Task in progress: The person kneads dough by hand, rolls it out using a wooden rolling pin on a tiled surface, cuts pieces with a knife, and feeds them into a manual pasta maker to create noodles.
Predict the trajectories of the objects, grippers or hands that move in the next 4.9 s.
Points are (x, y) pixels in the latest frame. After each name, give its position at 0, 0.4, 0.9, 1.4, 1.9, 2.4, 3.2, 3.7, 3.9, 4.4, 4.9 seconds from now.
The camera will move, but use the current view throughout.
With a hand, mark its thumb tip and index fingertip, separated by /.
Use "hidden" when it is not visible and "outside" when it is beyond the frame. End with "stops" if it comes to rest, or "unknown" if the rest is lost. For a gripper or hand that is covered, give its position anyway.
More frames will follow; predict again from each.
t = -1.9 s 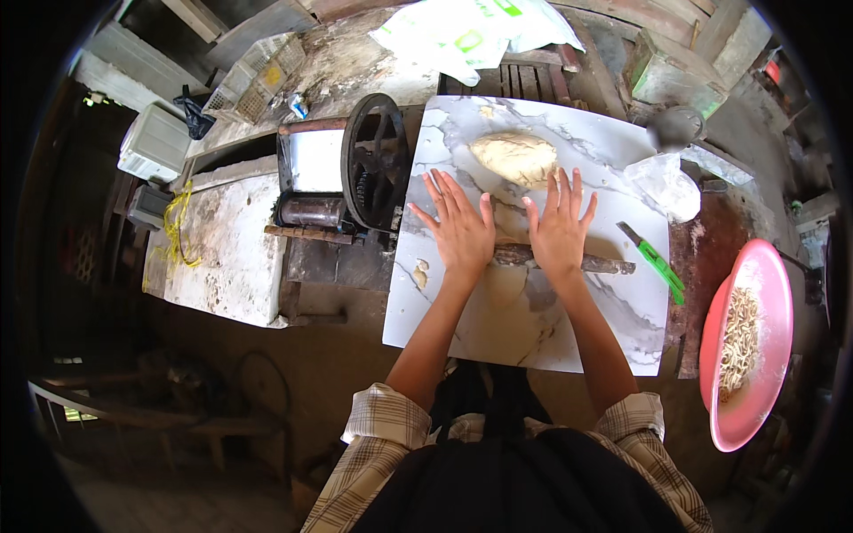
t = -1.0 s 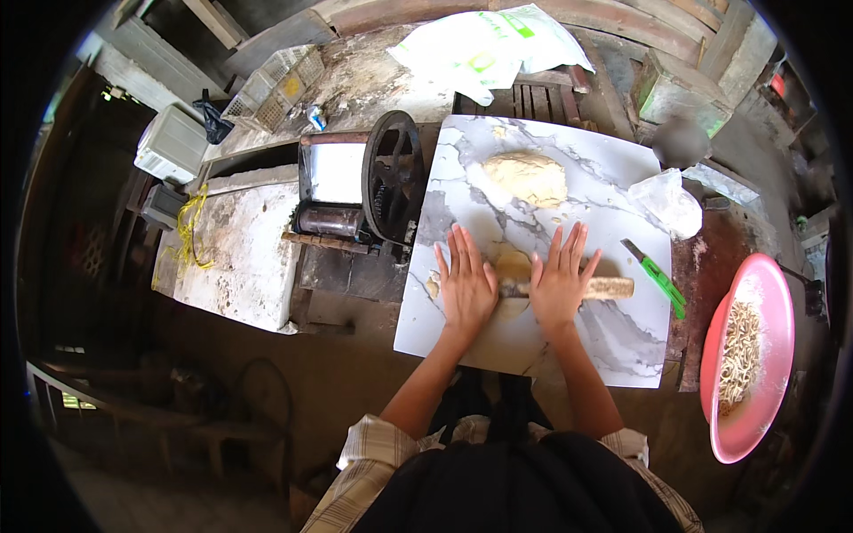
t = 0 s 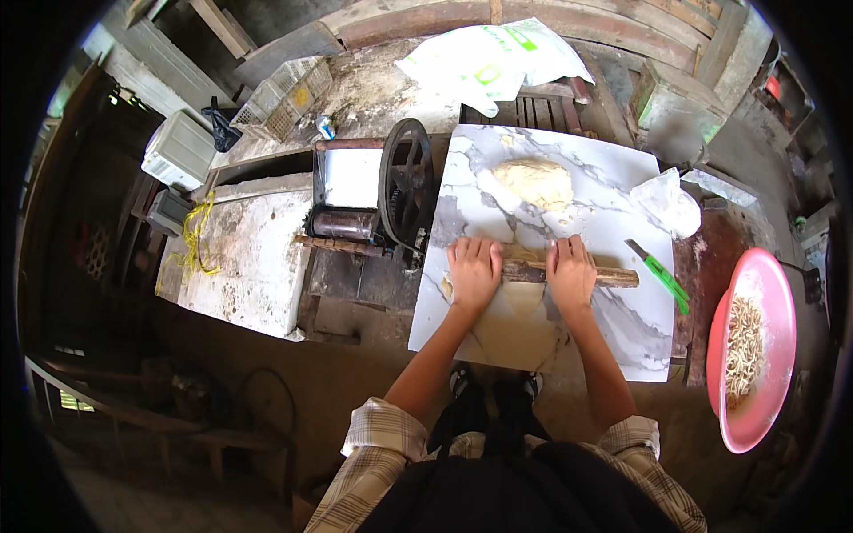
wooden rolling pin: (544, 272) (546, 262) (548, 281) (547, 286) (547, 273) (548, 262) (550, 266) (549, 278) (551, 263) (541, 296) (543, 295)
left hand: (495, 249)/(491, 243) (493, 229)/(489, 234) (490, 253)/(471, 223) (492, 264)/(471, 231) (486, 233)/(464, 201) (489, 214)/(468, 186) (495, 236)/(482, 208) (497, 259)/(489, 229) (505, 228)/(493, 202) (508, 308)/(504, 274) (496, 258)/(465, 232)
right hand: (552, 244)/(558, 247) (555, 234)/(561, 242) (550, 261)/(570, 230) (549, 274)/(576, 247) (572, 246)/(592, 225) (567, 228)/(588, 213) (567, 240)/(575, 225) (566, 266)/(580, 238) (563, 240)/(583, 215) (562, 311)/(566, 282) (542, 267)/(564, 241)

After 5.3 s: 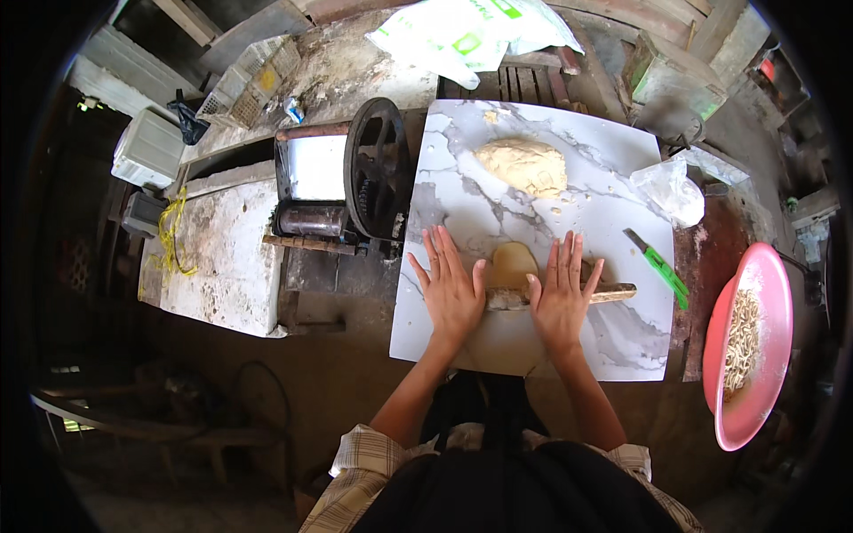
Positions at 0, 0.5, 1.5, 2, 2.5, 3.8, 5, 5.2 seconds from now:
wooden rolling pin: (536, 297) (532, 301) (530, 306) (533, 274) (537, 262) (535, 273) (537, 267) (538, 245)
left hand: (480, 259)/(440, 229) (488, 267)/(459, 233) (493, 264)/(473, 230) (491, 217)/(468, 188) (490, 194)/(471, 165) (500, 240)/(465, 204) (503, 246)/(478, 210) (511, 208)/(481, 173)
right hand: (533, 269)/(561, 235) (531, 290)/(557, 260) (532, 292)/(562, 267) (540, 239)/(575, 216) (544, 213)/(578, 190) (551, 251)/(575, 222) (544, 255)/(563, 225) (552, 222)/(571, 198)

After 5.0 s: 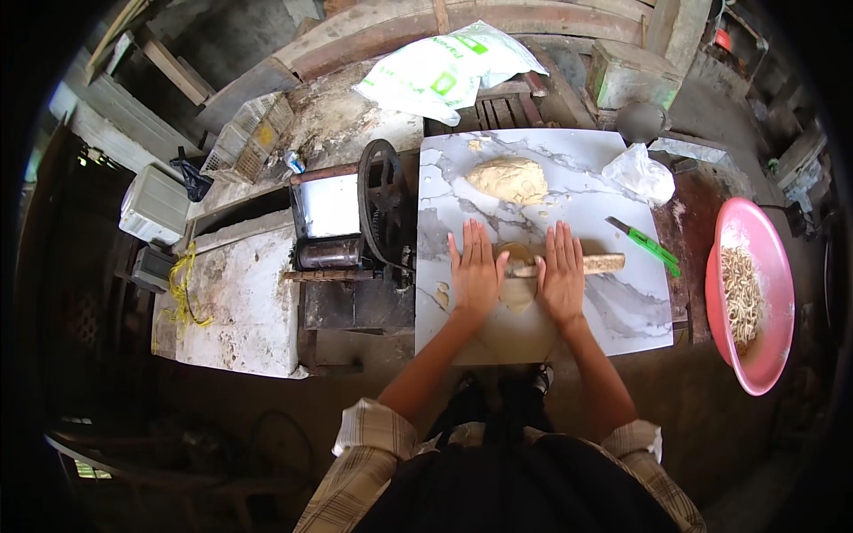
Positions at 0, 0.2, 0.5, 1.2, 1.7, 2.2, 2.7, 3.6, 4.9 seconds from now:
wooden rolling pin: (537, 266) (535, 249) (538, 291) (604, 270) (622, 255) stops
green utility knife: (646, 244) (646, 244) (646, 244) (646, 244) (639, 241) (633, 234) (569, 266) (559, 255) (581, 248)
left hand: (504, 254)/(478, 226) (506, 219)/(476, 193) (507, 297)/(490, 262) (585, 261)/(589, 234) (614, 239)/(611, 214) (624, 232)/(622, 204) (523, 256)/(521, 250) (503, 294)/(502, 265) (513, 246)/(507, 237)
right hand: (542, 255)/(553, 226) (544, 227)/(556, 202) (541, 306)/(556, 278) (605, 292)/(625, 273) (632, 250)/(644, 232) (631, 239)/(634, 230) (578, 276)/(562, 254) (543, 263)/(512, 251) (532, 251)/(528, 227)

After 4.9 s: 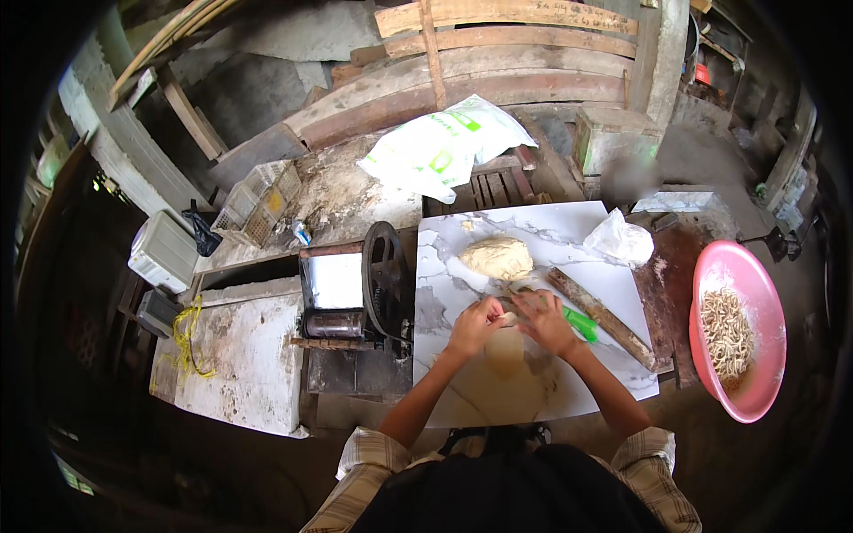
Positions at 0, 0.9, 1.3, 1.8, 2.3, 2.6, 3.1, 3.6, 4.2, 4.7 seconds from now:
green utility knife: (565, 314) (558, 309) (546, 327) (526, 355) (526, 363) (528, 393) (567, 366) (553, 339) (538, 358) (538, 358)
thin dough strip: hidden hidden hidden hidden hidden hidden hidden (526, 331) (514, 260) hidden
left hand: (503, 317)/(496, 310) (505, 321)/(502, 302) (511, 336)/(515, 306) (508, 334)/(513, 302) (511, 339)/(516, 305) (512, 341)/(519, 312) (522, 327)/(521, 319) (527, 332)/(526, 319) (509, 258)/(500, 250) (490, 282)/(484, 274)
right hand: (520, 321)/(516, 299) (556, 323)/(564, 301) (553, 344)/(553, 320) (528, 367)/(530, 328) (526, 369)/(530, 332) (530, 400)/(535, 363) (567, 372)/(571, 339) (552, 334)/(554, 311) (519, 266)/(529, 265) (541, 314)/(561, 303)

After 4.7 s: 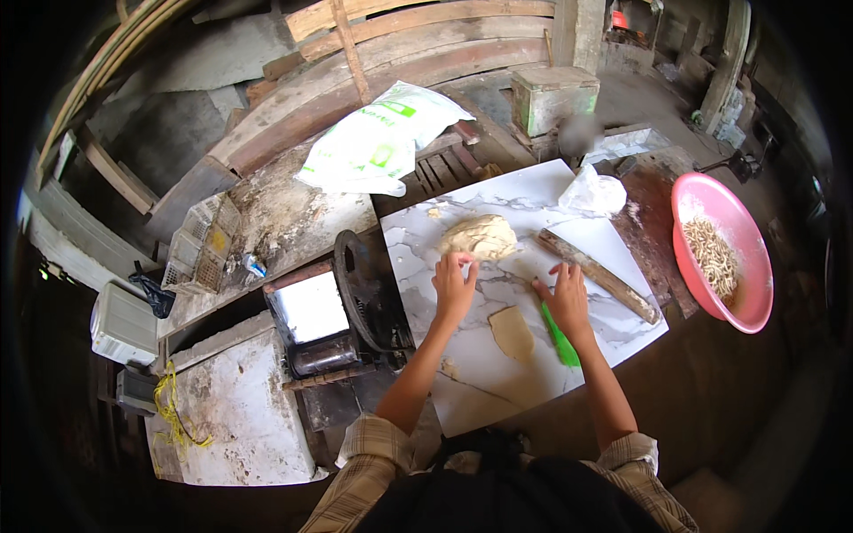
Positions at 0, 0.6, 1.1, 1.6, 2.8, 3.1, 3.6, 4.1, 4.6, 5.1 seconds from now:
green utility knife: (554, 326) (535, 336) (517, 337) (512, 348) (565, 304) (558, 295) (565, 304) (572, 312) (555, 299) (557, 322)
thin dough strip: hidden hidden hidden hidden (494, 334) (496, 336) (495, 249) (494, 247) hidden hidden
left hand: (477, 266)/(468, 260) (485, 333)/(476, 311) (494, 335)/(487, 314) (495, 337)/(490, 314) (494, 331)/(485, 321) (493, 329)/(483, 327) (494, 245)/(482, 246) (488, 246)/(470, 239) (536, 353)/(519, 316) (551, 378)/(519, 354)
right hand: (537, 286)/(554, 270) (528, 321)/(530, 306) (511, 337)/(508, 304) (505, 351)/(503, 313) (567, 308)/(560, 277) (555, 298)/(550, 272) (498, 253)/(503, 246) (499, 255)/(516, 239) (550, 309)/(553, 291) (542, 330)/(542, 319)

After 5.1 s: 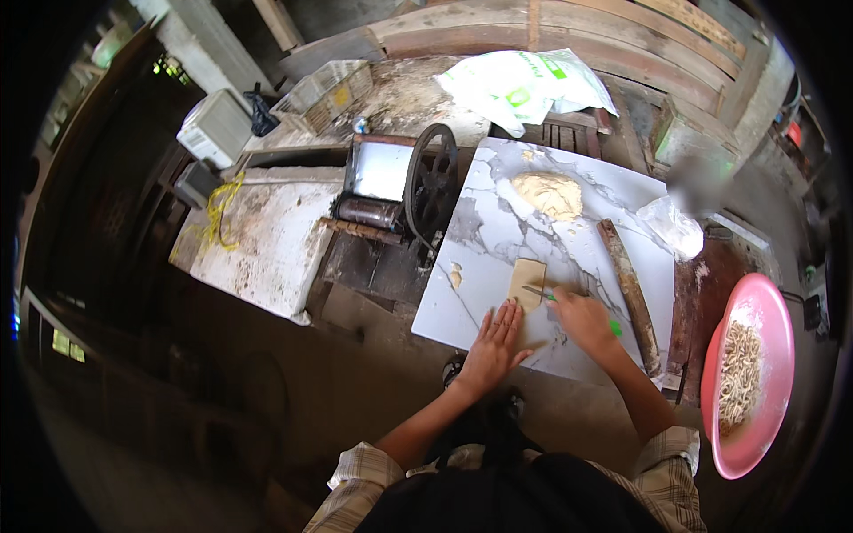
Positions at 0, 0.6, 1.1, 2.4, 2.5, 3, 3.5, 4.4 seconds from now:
green utility knife: (568, 304) (561, 299) (594, 303) stops
small dough scrap: hidden hidden (521, 303) (543, 252) (547, 222) (556, 199) hidden hidden
left hand: (531, 351)/(518, 308) (536, 342)/(514, 304) (533, 342)/(513, 304) (540, 257)/(536, 245) (547, 224)/(540, 212) (550, 197)/(538, 176) (519, 284)/(526, 261) (528, 285)/(525, 279)
right hand: (552, 305)/(559, 297) (535, 298)/(542, 293) (564, 306)/(574, 301) (545, 259)/(551, 250) (550, 228)/(557, 222) (563, 207)/(582, 196) (533, 282)/(540, 261) (541, 289)/(544, 282)

